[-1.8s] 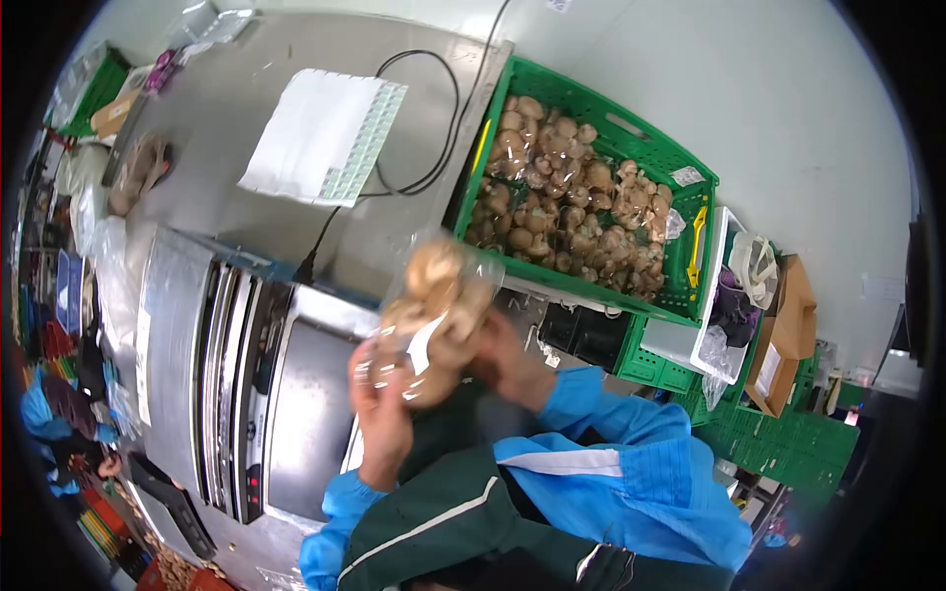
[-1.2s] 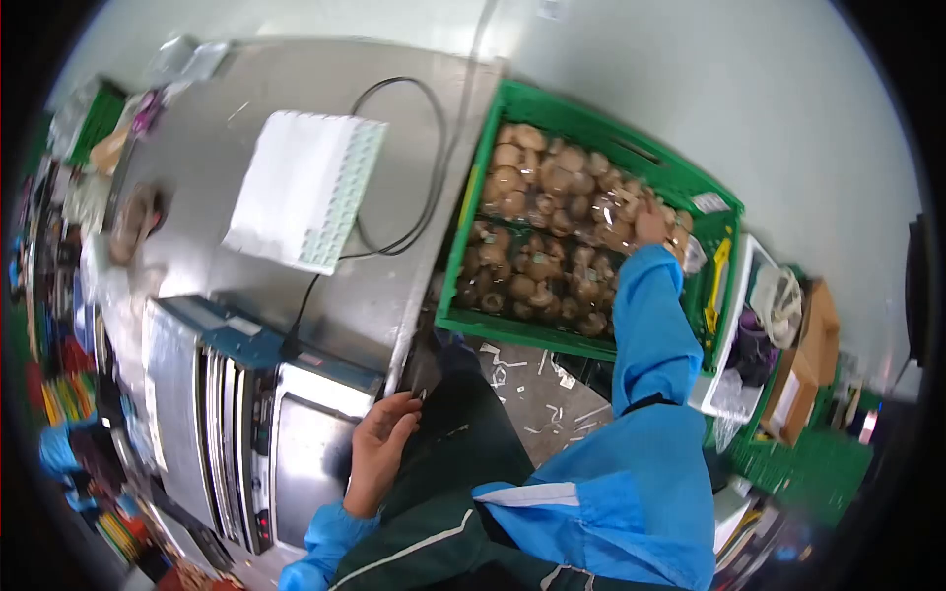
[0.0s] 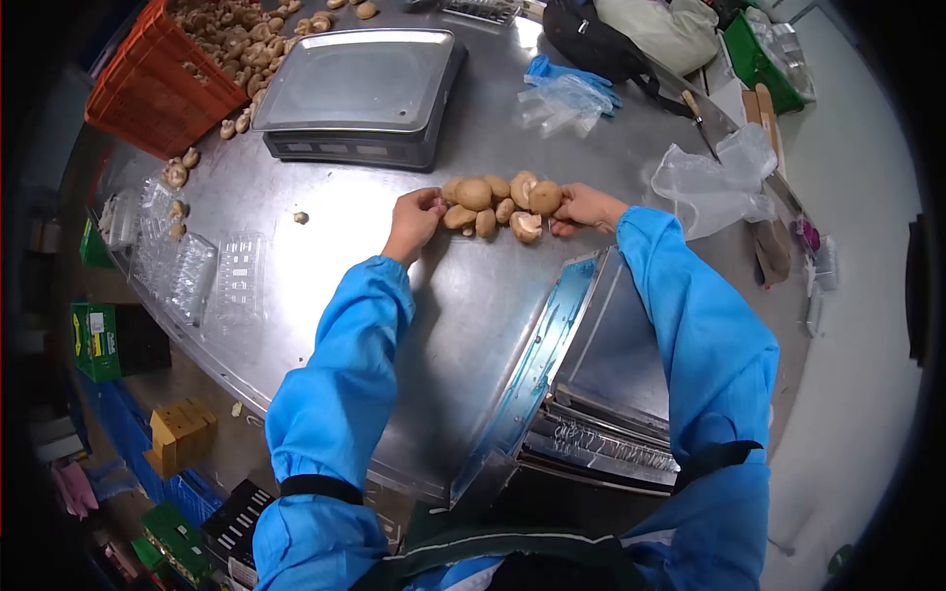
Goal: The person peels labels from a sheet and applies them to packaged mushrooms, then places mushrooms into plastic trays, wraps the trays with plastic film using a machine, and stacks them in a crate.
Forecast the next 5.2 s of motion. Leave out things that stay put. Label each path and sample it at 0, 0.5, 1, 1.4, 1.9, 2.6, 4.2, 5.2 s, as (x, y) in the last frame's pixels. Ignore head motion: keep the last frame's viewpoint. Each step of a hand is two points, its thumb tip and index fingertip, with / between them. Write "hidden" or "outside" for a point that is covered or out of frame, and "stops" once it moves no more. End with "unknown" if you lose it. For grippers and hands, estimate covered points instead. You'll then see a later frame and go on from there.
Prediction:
clear tray of mushrooms: (500, 205) (647, 285) (685, 399) (685, 399) (678, 390) (678, 390) (536, 561) outside
clear plastic wrapping film: hidden hidden (658, 459) (658, 459) (650, 465) (697, 386) (554, 562) outside
left hand: (442, 205)/(442, 192) (572, 279)/(572, 247) (643, 387)/(651, 360) (644, 390)/(650, 362) (583, 450)/(579, 424) (693, 311)/(677, 302) (530, 556)/(528, 550) outside/(641, 587)
right hand: (555, 213)/(546, 209) (715, 315)/(703, 300) (725, 443)/(751, 406) (726, 453)/(756, 428) (698, 473)/(701, 470) (764, 379)/(762, 356) (556, 582)/(556, 562) outside

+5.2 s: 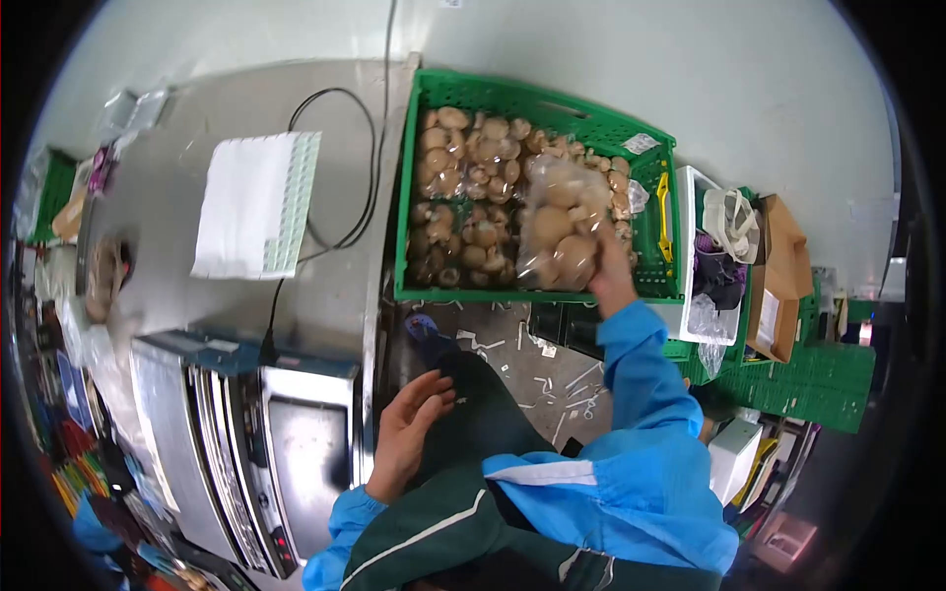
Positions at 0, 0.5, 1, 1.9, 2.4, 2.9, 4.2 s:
clear tray of mushrooms: (563, 225) (599, 181) (452, 193) hidden hidden hidden hidden
clear plastic wrapping film: (563, 219) (599, 177) hidden hidden hidden hidden hidden
left hand: (439, 401)/(440, 372) (418, 381)/(416, 372) (393, 480)/(389, 465) outside outside outside outside
right hand: (596, 220)/(584, 213) (612, 164)/(616, 162) (445, 186)/(449, 152) outside outside outside outside

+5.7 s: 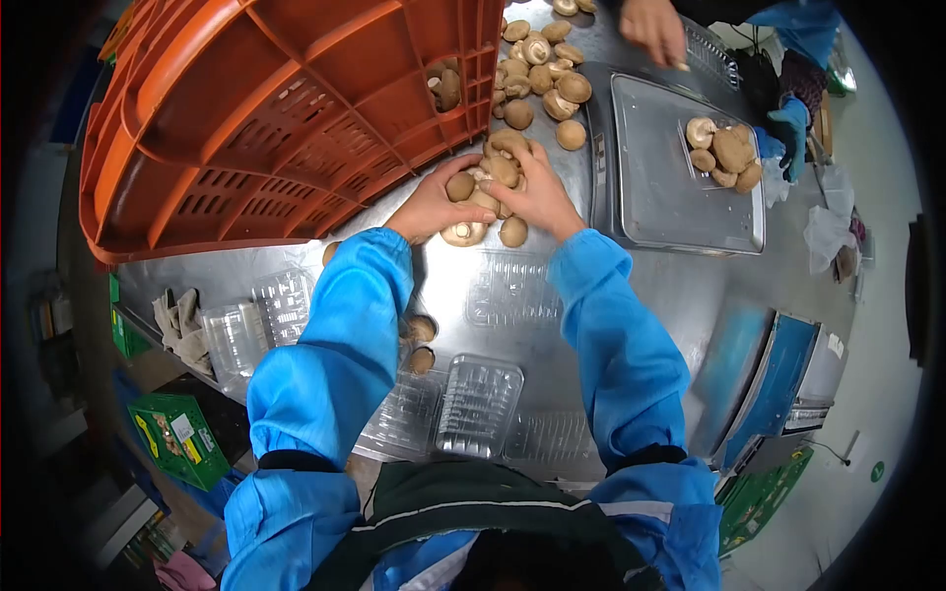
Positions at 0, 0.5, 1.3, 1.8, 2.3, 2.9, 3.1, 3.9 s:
large round brown mushroom: (464, 226) (479, 343) (481, 335) (485, 329) (488, 328) (493, 338) (493, 336) (489, 328)
large flat brown mushroom: (507, 146) (561, 282) (566, 295) (566, 295) (563, 277) (573, 285) stops
handful of brown mushrooms: (489, 185) (521, 309) stops
left hand: (496, 220)/(487, 163) (508, 347)/(525, 282) (477, 360)/(481, 326) (478, 352)/(476, 323) (491, 352)/(479, 314) (499, 355)/(493, 318) (495, 357)/(485, 323) (495, 352)/(480, 316)
right hand: (487, 191)/(501, 143) (529, 325)/(561, 282) (546, 388)/(557, 374) (558, 340)/(554, 335) (574, 275)/(581, 258) (573, 300)/(580, 291) (575, 291)/(588, 281) (562, 291)/(578, 279)

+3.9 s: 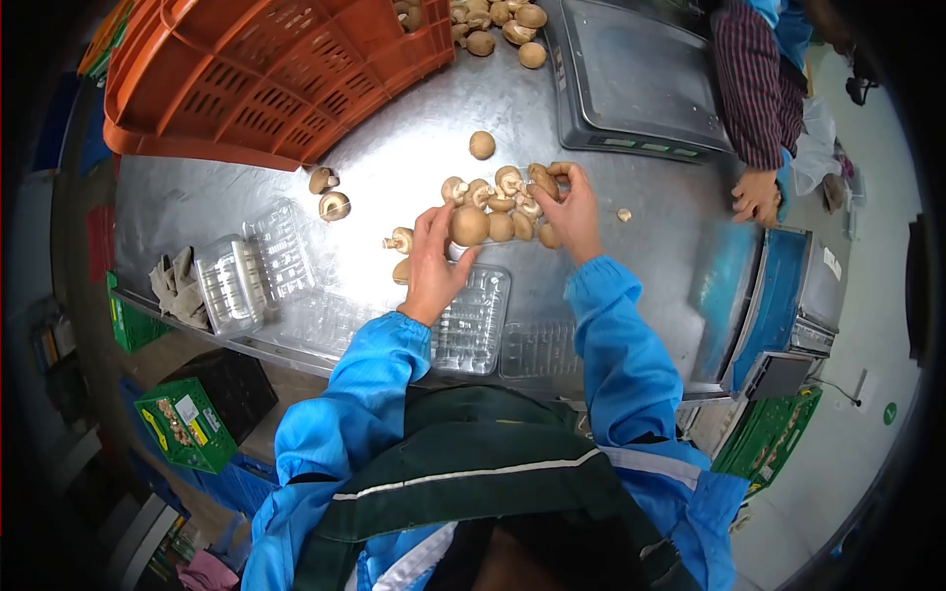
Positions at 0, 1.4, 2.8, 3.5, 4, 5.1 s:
clear plastic tray: (503, 211) (501, 209) (650, 85) stops
clear plastic tray: (540, 350) (540, 350) (540, 350) (538, 359) (564, 363) (546, 235)
clear plastic tray: hidden hidden hidden hidden (489, 318) (511, 242)
large round brown mushroom: (469, 225) (470, 226) (622, 82) stops
large flat brown mushroom: (542, 180) (543, 180) (687, 76) stops
handful of brown mushrooms: (504, 205) (508, 207) (654, 84) stops
left hand: (475, 244)/(456, 205) (488, 222)/(438, 194) (503, 336)/(500, 294) (522, 378)/(541, 341) (568, 377)/(563, 362) (525, 279)/(525, 274)
right hand: (536, 184)/(550, 173) (571, 198)/(584, 179) (561, 359)/(574, 331) (549, 341)/(563, 327) (596, 374)/(592, 362) (726, 153)/(722, 141)

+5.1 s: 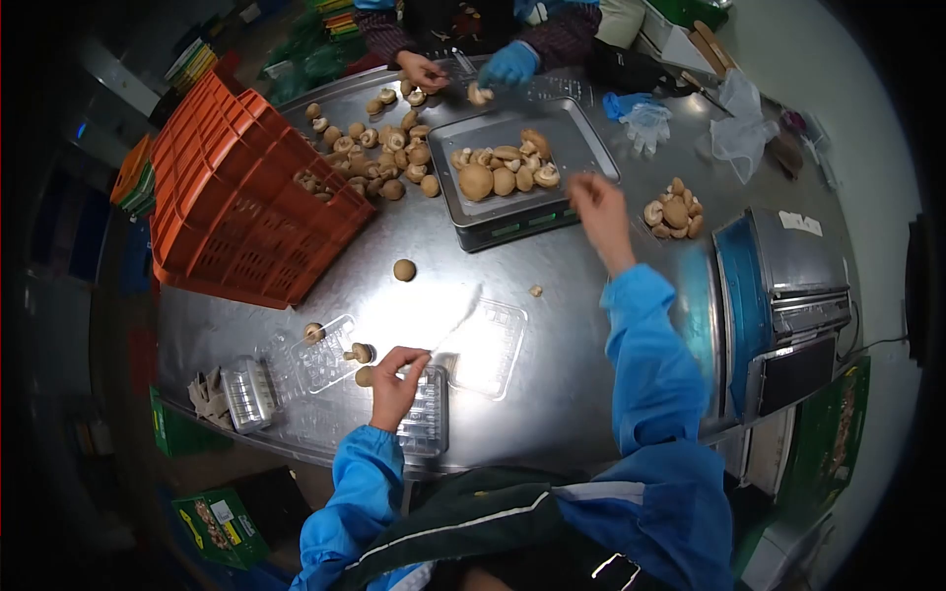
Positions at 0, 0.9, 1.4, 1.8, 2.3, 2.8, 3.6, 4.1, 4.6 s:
clear plastic tray: (504, 168) (504, 168) (504, 168) (508, 172) (628, 275) (668, 376) (659, 373) stops
clear plastic tray: (451, 325) (431, 298) hidden hidden hidden (402, 311) stops
large round brown mushroom: (475, 180) (475, 180) (475, 180) (478, 183) (597, 285) (645, 380) hidden hidden hidden
large flat brown mushroom: (535, 143) (535, 143) (535, 143) (539, 144) (664, 247) (696, 362) hidden hidden hidden
handful of brown mushrooms: (508, 167) (508, 167) (508, 167) (513, 170) (632, 275) (671, 374) stops
small brown mushroom: (365, 377) (365, 377) (365, 377) (365, 377) (365, 377) (365, 377) (365, 376) (366, 375) (390, 329)
brown mushroom with stem: (361, 353) (361, 353) (361, 353) (361, 353) (361, 353) (361, 353) (361, 353) (351, 353) (420, 313)
left hand: (426, 360)/(425, 356) (424, 300)/(417, 284) (451, 192)/(440, 179) (466, 192)/(451, 174) (582, 293)/(568, 255) (632, 388)/(626, 354) (359, 381)/(346, 371) (373, 381)/(357, 374) (387, 331)/(378, 324)
right hand: (572, 189)/(569, 181) (529, 319)/(530, 310) (574, 161)/(572, 153) (558, 163)/(554, 155) (678, 277)/(676, 263) (700, 382)/(699, 371) (458, 330)/(451, 313) (355, 363)/(342, 350) (408, 290)/(407, 267)

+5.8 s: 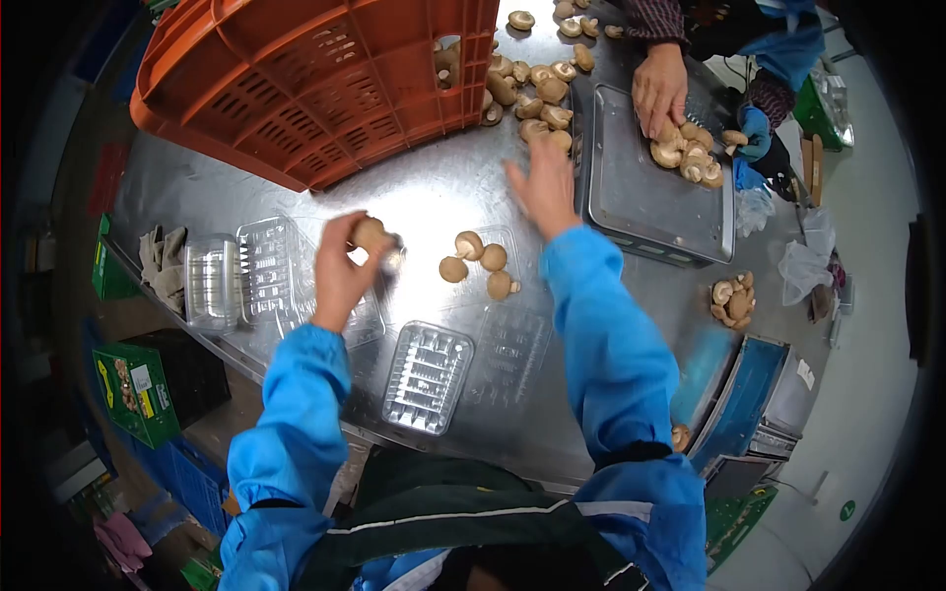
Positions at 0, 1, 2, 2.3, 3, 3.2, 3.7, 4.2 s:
brown mushroom with pale underside: (371, 235) (424, 279) (449, 265) hidden hidden hidden hidden hidden
handful of brown mushrooms: (545, 133) (516, 161) (486, 214) (475, 249) (472, 254) stops
small tan mushroom: hidden hidden (557, 111) (557, 111) (557, 111) (557, 111) (557, 111) (512, 138)
left hand: (387, 243)/(363, 213) (438, 304)/(407, 257) (458, 283)/(440, 245) (467, 233)/(451, 204) (453, 257)/(451, 240) (456, 290)/(447, 263) (458, 294)/(418, 243) (422, 276)/(405, 255)
right hand: (507, 169)/(527, 132) (515, 160)/(526, 131) (487, 212)/(485, 201) (497, 263)/(502, 248) (538, 229)/(527, 212) (527, 248)/(528, 215) (518, 182)/(525, 156) (509, 144)/(526, 130)

